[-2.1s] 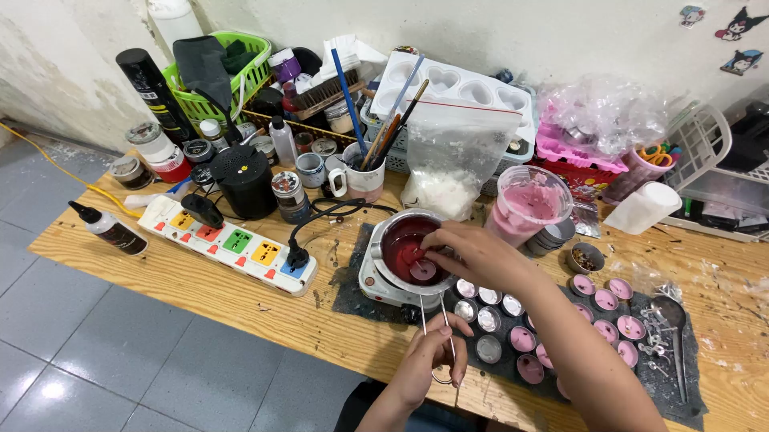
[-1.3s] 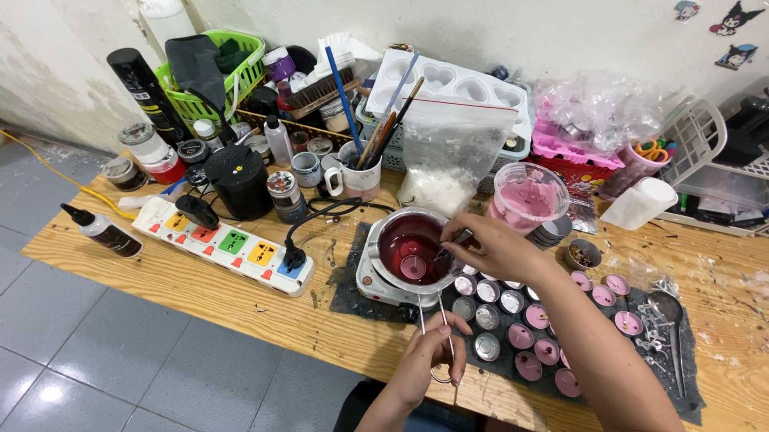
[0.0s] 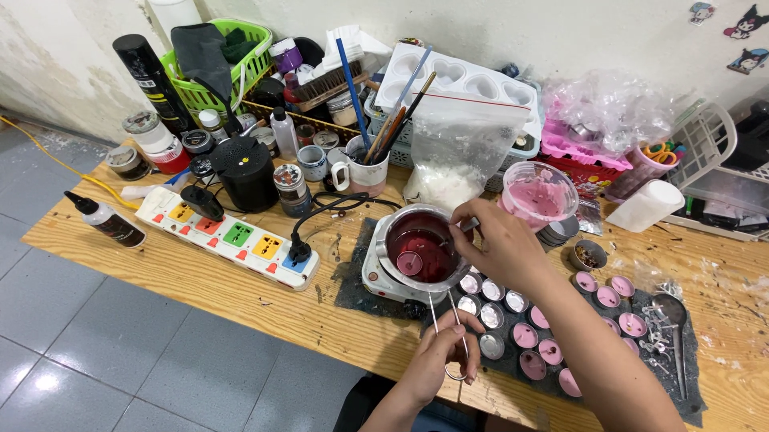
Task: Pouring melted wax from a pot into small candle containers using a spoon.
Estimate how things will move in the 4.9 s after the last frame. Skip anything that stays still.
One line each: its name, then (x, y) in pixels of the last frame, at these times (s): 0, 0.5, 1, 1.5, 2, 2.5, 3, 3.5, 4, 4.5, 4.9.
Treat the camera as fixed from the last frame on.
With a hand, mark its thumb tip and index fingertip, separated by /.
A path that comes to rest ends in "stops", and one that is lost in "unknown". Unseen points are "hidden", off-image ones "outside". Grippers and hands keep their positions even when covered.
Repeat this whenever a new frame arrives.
metal tweezers: (460, 230) (458, 231) (458, 235) (473, 228) (515, 222) (689, 243) (642, 247) (645, 264) (650, 331) (706, 377) (696, 364)
left hand: (458, 325)/(478, 332) (459, 326)/(478, 333) (459, 326)/(479, 332) (456, 325)/(476, 330) (455, 327)/(475, 331) (451, 320)/(470, 325) (449, 318)/(467, 322) (457, 323)/(476, 331) (450, 320)/(473, 327) (448, 317)/(465, 322) (448, 315)/(464, 321)
right hand: (454, 235)/(459, 220) (451, 235)/(454, 221) (446, 245)/(444, 229) (470, 227)/(469, 214) (518, 218)/(521, 206) (692, 236)/(704, 228) (642, 242)/(647, 238) (636, 265)/(642, 257) (631, 327)/(642, 315) (702, 374)/(713, 384) (695, 370)/(703, 373)

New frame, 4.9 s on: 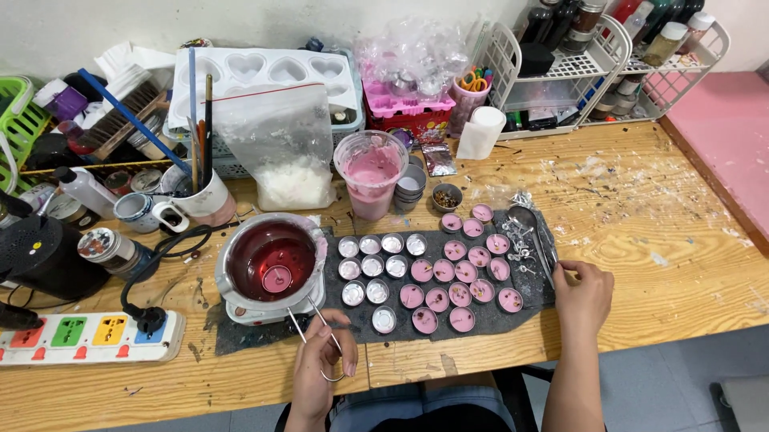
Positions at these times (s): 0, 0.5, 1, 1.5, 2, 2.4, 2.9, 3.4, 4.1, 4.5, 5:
metal tweezers: (556, 260) (546, 275) stops
metal spoon: (535, 238) (536, 237) (575, 203) (306, 257) (293, 268) (309, 256) (296, 275) (283, 299) (280, 306) stops
left hand: (325, 325)/(346, 321) (324, 324)/(346, 321) (321, 333)/(345, 326) (330, 334)/(355, 331) stops
right hand: (558, 266)/(564, 265) (545, 261)/(553, 261) (598, 219)/(595, 222) (365, 253)/(359, 249) (308, 253)/(309, 253) (336, 217)/(331, 231) (332, 240)/(325, 253) (334, 284)/(325, 286) (338, 308)/(334, 305) (342, 321)/(337, 312) (342, 327)/(337, 316)

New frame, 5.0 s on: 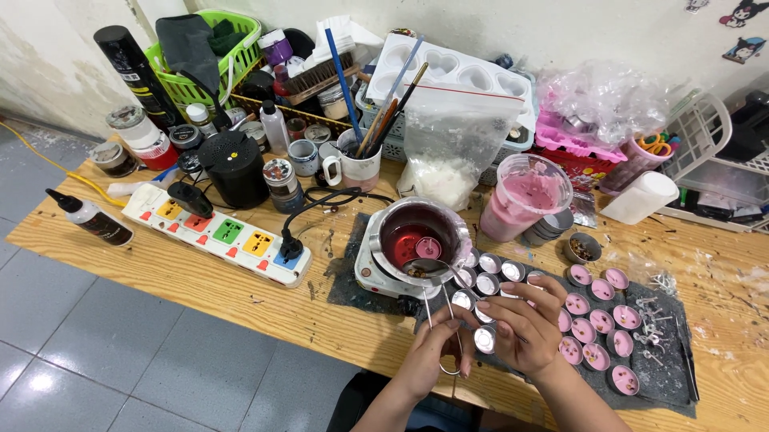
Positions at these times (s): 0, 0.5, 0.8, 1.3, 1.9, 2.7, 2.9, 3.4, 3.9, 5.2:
metal spoon: (458, 276) (460, 269) (464, 257) (662, 259) (627, 256) (470, 270) (450, 253) (459, 260) (463, 256) (466, 262)
right hand: (495, 317)/(487, 305) (502, 284)/(490, 282) (511, 248)/(493, 252) (724, 290)/(694, 277) (637, 273)/(632, 269) (506, 286)/(495, 275) (465, 281)/(460, 270) (491, 246)/(473, 250) (504, 239)/(486, 245) (518, 261)/(503, 263)

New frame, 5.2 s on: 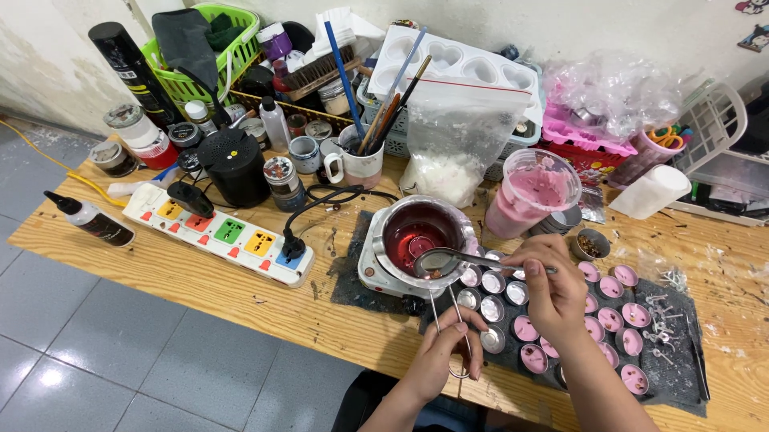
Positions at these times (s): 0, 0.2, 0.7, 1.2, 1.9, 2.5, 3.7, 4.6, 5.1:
metal spoon: (473, 260) (474, 261) (471, 263) (470, 264) (470, 264) (471, 265) (667, 257) (490, 251) (457, 253)
right hand: (528, 259)/(512, 261) (524, 264)/(509, 263) (524, 272)/(508, 270) (520, 281)/(508, 277) (523, 286)/(511, 284) (524, 290)/(510, 285) (726, 294)/(697, 284) (573, 292)/(558, 288) (475, 287)/(467, 266)

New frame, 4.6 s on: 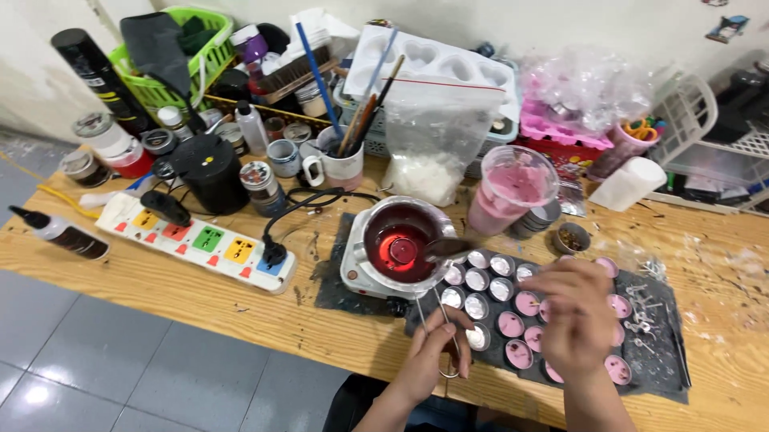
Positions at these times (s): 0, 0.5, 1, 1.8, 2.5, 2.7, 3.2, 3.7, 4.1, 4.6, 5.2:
metal spoon: (466, 250) (437, 252) (447, 256) (438, 263) (440, 264) (440, 263) (443, 253) (437, 253) (432, 259) (421, 259) (421, 259)
left hand: (449, 323)/(468, 328) (444, 326)/(466, 332) (447, 328)/(467, 334) (445, 327)/(465, 332) (446, 325)/(466, 323) (447, 324)/(466, 322) (446, 324)/(466, 321) (445, 324)/(465, 322) (446, 323)/(464, 322) (452, 313)/(468, 310) (469, 305)/(479, 304)
right hand: (548, 287)/(534, 284) (455, 285)/(446, 265) (475, 237)/(460, 244) (483, 266)/(466, 265) (495, 282)/(481, 279) (494, 285)/(483, 281) (485, 276)/(477, 272) (483, 260)/(470, 259) (458, 260)/(449, 249) (622, 278)/(620, 264) (673, 360)/(688, 366)

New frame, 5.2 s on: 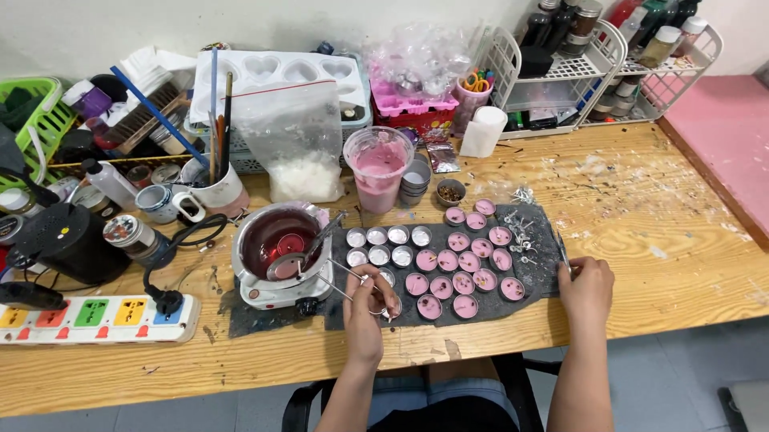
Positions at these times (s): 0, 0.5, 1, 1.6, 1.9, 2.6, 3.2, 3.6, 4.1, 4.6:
metal tweezers: (564, 253) (542, 211) (371, 268) (347, 263) (347, 253) (307, 233) (309, 221) (368, 214) (564, 249) (547, 262)
left hand: (368, 279)/(377, 274) (367, 284)/(379, 281) (364, 292)/(378, 288) (366, 293)/(378, 291) (364, 294)/(378, 291) (365, 292)/(378, 291) (362, 294)/(376, 292) (359, 294)/(373, 290) stops
right hand: (560, 265)/(572, 265) (537, 246)/(547, 217) (379, 276)/(372, 259) (359, 268)/(355, 258) (370, 261)/(370, 249) (335, 241)/(330, 234) (329, 228)/(334, 225) (391, 224)/(393, 216) (570, 260)/(574, 259) (552, 274)/(558, 270)

